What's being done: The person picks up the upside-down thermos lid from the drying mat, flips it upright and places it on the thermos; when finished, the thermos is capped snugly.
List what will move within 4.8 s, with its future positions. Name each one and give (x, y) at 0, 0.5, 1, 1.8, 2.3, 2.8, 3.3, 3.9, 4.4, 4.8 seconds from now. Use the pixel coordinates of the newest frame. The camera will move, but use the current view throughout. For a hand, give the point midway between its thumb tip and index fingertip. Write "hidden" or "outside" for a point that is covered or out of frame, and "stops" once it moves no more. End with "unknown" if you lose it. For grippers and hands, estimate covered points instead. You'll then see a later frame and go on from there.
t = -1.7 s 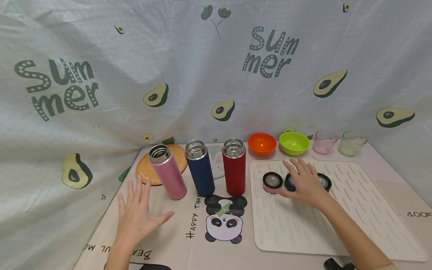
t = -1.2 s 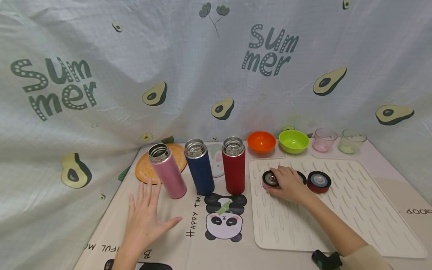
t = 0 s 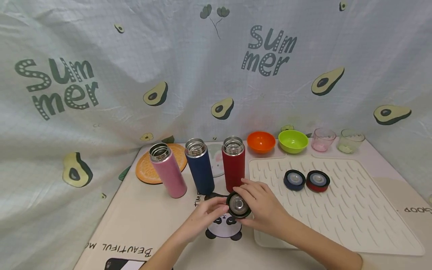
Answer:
pink thermos lid: (238, 205) (234, 208) (230, 196) (239, 206) (234, 193) (206, 168) (167, 145) (153, 147) (157, 148) (157, 149)
left hand: (225, 202) (234, 205) (228, 197) (234, 206) (207, 192) (147, 157) (161, 154) (161, 158) stops
right hand: (233, 205) (230, 208) (232, 202) (230, 205) (227, 193) (200, 168) (162, 145) (148, 145) (153, 146) (152, 144)

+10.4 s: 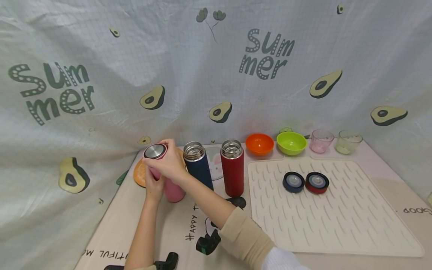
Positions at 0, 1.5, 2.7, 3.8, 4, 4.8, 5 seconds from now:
left hand: (158, 161) (158, 163) (158, 165) (157, 162) (157, 161) (155, 171) (156, 178)
right hand: (149, 151) (150, 151) (149, 155) (148, 152) (153, 151) (194, 191) (213, 190)

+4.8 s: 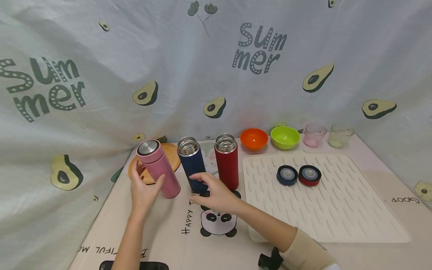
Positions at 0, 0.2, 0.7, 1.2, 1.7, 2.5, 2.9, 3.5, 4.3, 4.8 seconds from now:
navy blue thermos lid: (287, 175) (287, 175) (287, 175) (286, 174) (284, 174) (233, 193) (230, 192) (222, 187) (222, 183) (198, 155)
left hand: (149, 167) (150, 175) (167, 202) (193, 209) (204, 207) (228, 192) (230, 189) (223, 187) (207, 176) (182, 157)
right hand: (189, 186) (207, 185) (263, 171) (283, 171) (280, 173) (231, 195) (227, 196) (227, 189) (218, 181) (193, 154)

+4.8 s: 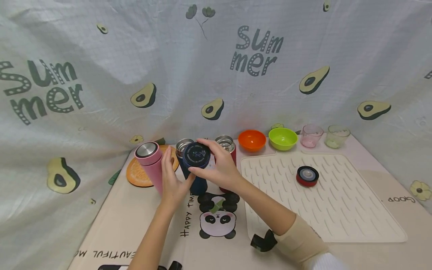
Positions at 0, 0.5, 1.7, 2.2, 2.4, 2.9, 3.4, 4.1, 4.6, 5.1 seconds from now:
navy blue thermos lid: (197, 156) (182, 146) stops
right hand: (191, 155) (176, 143) (179, 139) stops

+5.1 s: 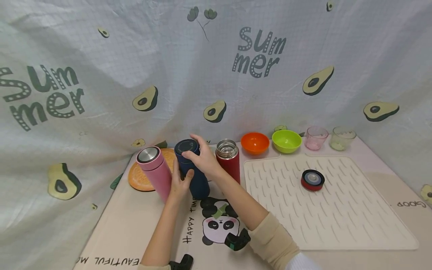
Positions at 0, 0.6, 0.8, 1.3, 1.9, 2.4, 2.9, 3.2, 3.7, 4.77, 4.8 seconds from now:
left hand: (185, 159) (185, 159) (185, 158) (185, 158) (185, 158) (185, 158) (186, 158) (186, 159) (185, 159) (181, 180) (182, 182)
right hand: (183, 144) (182, 146) (182, 144) (181, 147) (181, 147) (182, 147) (182, 147) (181, 147) (182, 145) (238, 178) (242, 177)

